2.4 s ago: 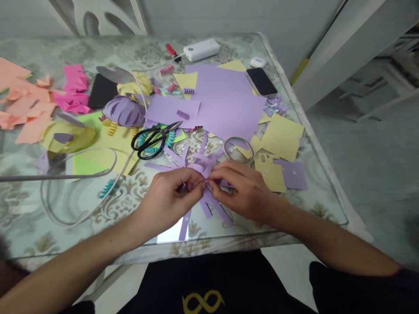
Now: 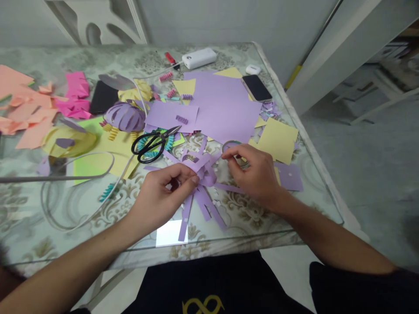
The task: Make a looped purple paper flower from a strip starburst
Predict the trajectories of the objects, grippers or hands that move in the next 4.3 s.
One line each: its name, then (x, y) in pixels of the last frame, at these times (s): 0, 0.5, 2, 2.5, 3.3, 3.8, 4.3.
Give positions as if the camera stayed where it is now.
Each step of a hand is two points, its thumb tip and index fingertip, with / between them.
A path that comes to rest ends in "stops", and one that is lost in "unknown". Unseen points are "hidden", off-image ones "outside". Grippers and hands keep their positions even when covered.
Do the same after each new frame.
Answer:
left hand: (198, 178)/(196, 184) (189, 172)/(185, 182) (194, 180)/(185, 191) (196, 183)/(189, 189) (194, 181)/(186, 181) (198, 187)/(192, 179) (196, 185)/(193, 180)
right hand: (234, 158)/(224, 160) (207, 181)/(218, 170) (209, 177)/(217, 169) (211, 178)/(215, 170) (209, 180)/(211, 175) (205, 181)/(208, 174) (206, 179)/(208, 172)

